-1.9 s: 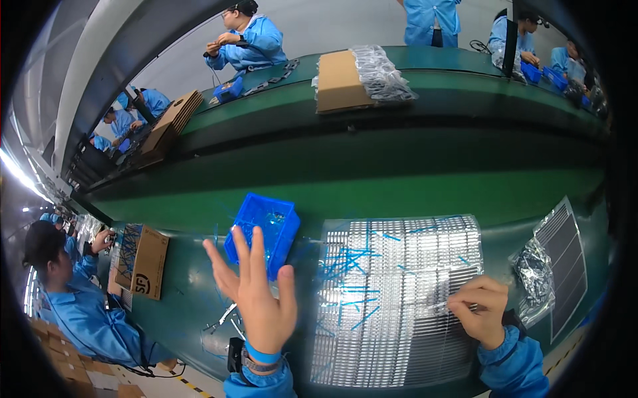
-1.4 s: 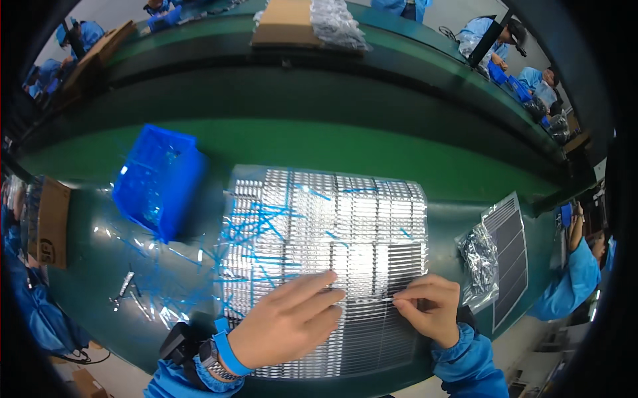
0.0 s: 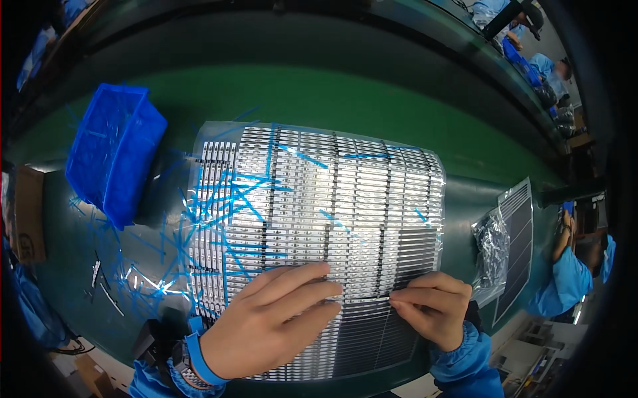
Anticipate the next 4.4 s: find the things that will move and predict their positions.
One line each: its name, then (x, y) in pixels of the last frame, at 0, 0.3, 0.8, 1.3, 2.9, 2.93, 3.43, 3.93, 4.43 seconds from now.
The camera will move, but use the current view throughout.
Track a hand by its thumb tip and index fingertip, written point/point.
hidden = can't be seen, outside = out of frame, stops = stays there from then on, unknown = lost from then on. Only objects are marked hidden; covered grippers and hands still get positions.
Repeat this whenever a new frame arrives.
thin silver metal strip: (90, 294) (90, 294) (90, 294) (90, 294) (90, 293) (90, 292) (100, 323) hidden hidden
left hand: (321, 328)/(335, 312) (321, 328)/(335, 311) (322, 332)/(349, 306) (332, 342)/(362, 305) (95, 293)/(91, 289) (96, 293)/(92, 290) (93, 298)/(88, 297) (334, 337)/(336, 308) (385, 314)/(388, 305)
right hand: (391, 305)/(394, 293) (389, 305)/(392, 294) (388, 304)/(390, 292) (388, 303)/(390, 291) (392, 276)/(409, 266) (391, 276)/(409, 267) (408, 288)/(413, 275) (362, 315)/(359, 303) (355, 310)/(371, 302)

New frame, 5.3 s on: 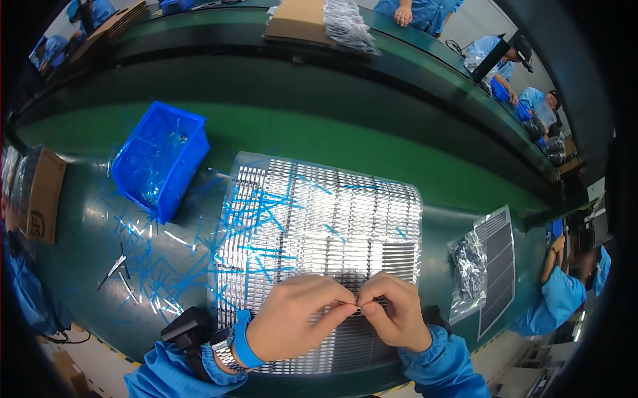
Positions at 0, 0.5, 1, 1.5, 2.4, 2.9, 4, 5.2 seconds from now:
thin silver metal strip: (358, 307) (368, 329) (358, 302) (354, 302) (362, 293) (362, 307) stops
left hand: (352, 311)/(349, 304) (352, 327)/(354, 319) (342, 314)/(337, 313) (338, 312)/(333, 313) (272, 261)/(286, 233) (321, 322)/(329, 310) (323, 323)/(334, 310) (326, 324)/(335, 310)
right hand: (359, 304)/(359, 298) (360, 303)/(357, 302) (371, 294)/(371, 284) (362, 298)/(367, 288) (375, 289)/(382, 284) (383, 309)/(388, 304) (380, 310)/(383, 302) (381, 308)/(384, 300)

